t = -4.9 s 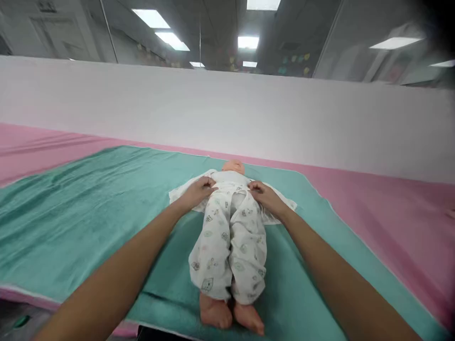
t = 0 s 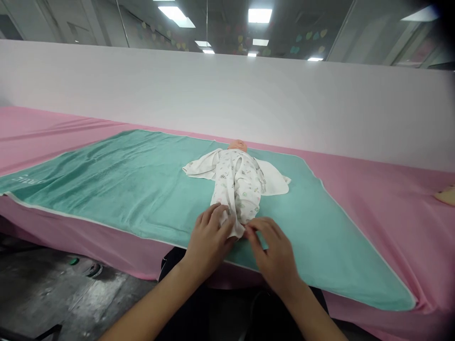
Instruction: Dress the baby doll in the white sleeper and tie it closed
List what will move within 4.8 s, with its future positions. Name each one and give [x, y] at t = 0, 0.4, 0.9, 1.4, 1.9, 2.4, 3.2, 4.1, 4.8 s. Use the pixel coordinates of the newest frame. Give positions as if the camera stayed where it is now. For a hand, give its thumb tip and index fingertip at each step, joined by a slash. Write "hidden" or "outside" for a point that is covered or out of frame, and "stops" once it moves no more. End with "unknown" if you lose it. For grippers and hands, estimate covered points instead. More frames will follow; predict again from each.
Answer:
white patterned sleeper pants: [237, 190] [237, 188] [240, 188] [234, 210] stops
white patterned sleeper top: [237, 160] [237, 160] [237, 160] [237, 160] [237, 160] [234, 160] [236, 159] [228, 166] [235, 168]
left hand: [231, 232]/[236, 220] [232, 231]/[230, 229] [255, 231]/[252, 230] [216, 188]/[215, 192] [206, 158]/[204, 160] [213, 160]/[210, 169] [234, 165]/[240, 170] [213, 178]/[210, 179] [192, 160]/[190, 157]
right hand: [252, 232]/[247, 229] [257, 233]/[253, 223] [269, 230]/[268, 234] [283, 197]/[278, 202] [282, 182]/[286, 187] [238, 157]/[236, 160] [244, 176]/[243, 177] [229, 149]/[232, 150] [260, 178]/[259, 171]

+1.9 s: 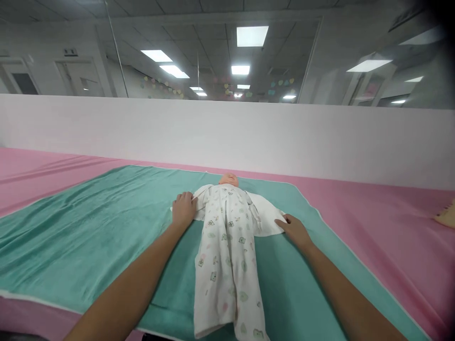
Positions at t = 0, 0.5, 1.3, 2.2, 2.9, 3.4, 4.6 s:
white patterned sleeper top: [228, 196] [224, 198] [226, 199] [220, 203] [227, 205] [228, 205] [224, 208]
left hand: [195, 199]/[193, 200] [202, 201]/[199, 211] [222, 212]/[230, 215] [202, 222]/[199, 223] [180, 202]/[178, 198] [180, 209]/[181, 204] [193, 241]/[184, 249]
right hand: [277, 221]/[283, 226] [226, 202]/[225, 204] [235, 220]/[234, 221] [219, 186]/[223, 186] [253, 218]/[251, 210] unknown

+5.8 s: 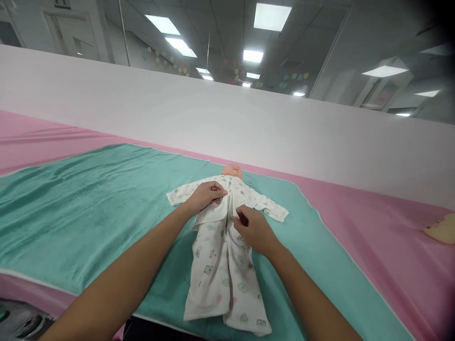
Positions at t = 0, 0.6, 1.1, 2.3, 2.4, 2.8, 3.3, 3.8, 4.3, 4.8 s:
left hand: [229, 192]/[224, 194] [223, 191]/[222, 193] [232, 192]/[230, 197] [231, 197]/[234, 197] [231, 197]/[232, 196] [229, 197]/[233, 200] [228, 197]/[230, 193] [229, 197]/[231, 191] [228, 193]/[230, 192] [231, 181]/[228, 186]
right hand: [237, 219]/[242, 224] [228, 195]/[233, 199] [234, 192]/[234, 200] [231, 199]/[236, 199] [231, 199]/[236, 199] [231, 198]/[237, 199] [233, 198]/[236, 198] [232, 199]/[236, 197] [237, 195]/[238, 193] [232, 183]/[235, 186]

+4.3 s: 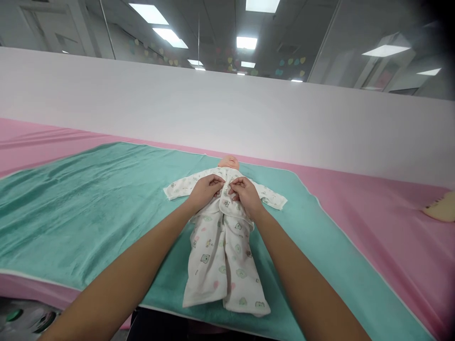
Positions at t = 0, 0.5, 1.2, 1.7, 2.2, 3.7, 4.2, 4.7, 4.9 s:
left hand: [224, 184]/[226, 183] [226, 172]/[224, 178] [228, 172]/[227, 175] [229, 173]/[228, 175] [230, 174]/[229, 177] [226, 181]/[228, 178] [223, 178]/[229, 176] [224, 168]/[224, 174] [227, 170]/[225, 174]
right hand: [232, 185]/[233, 184] [227, 174]/[231, 178] [231, 173]/[230, 175] [232, 176]/[232, 178] [232, 179]/[234, 175] [231, 182]/[233, 176] [233, 183]/[233, 177] [225, 169]/[229, 172] [233, 169]/[232, 173]

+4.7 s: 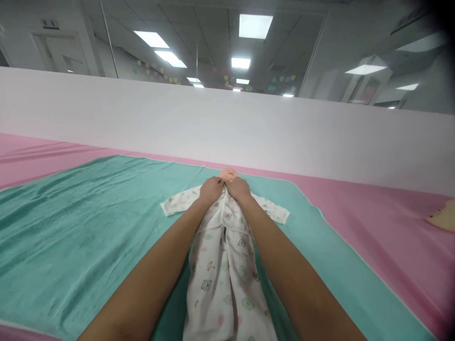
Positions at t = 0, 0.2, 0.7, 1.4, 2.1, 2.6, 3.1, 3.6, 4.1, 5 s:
left hand: [224, 181]/[224, 188] [227, 183]/[225, 187] [228, 179]/[228, 180] [229, 180]/[230, 181] [227, 179]/[226, 178] [228, 181]/[226, 180] [229, 183]/[228, 179] [228, 184]/[227, 187] stops

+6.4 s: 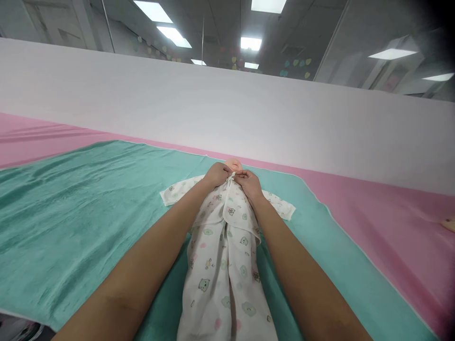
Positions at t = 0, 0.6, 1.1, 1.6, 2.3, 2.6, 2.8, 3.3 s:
right hand: [234, 178]/[237, 174] [234, 176]/[236, 175] [234, 176]/[235, 174] [238, 176]/[234, 174] [281, 204]/[284, 202] [286, 207]/[289, 206] [294, 202]/[296, 200] [299, 208]/[297, 201]

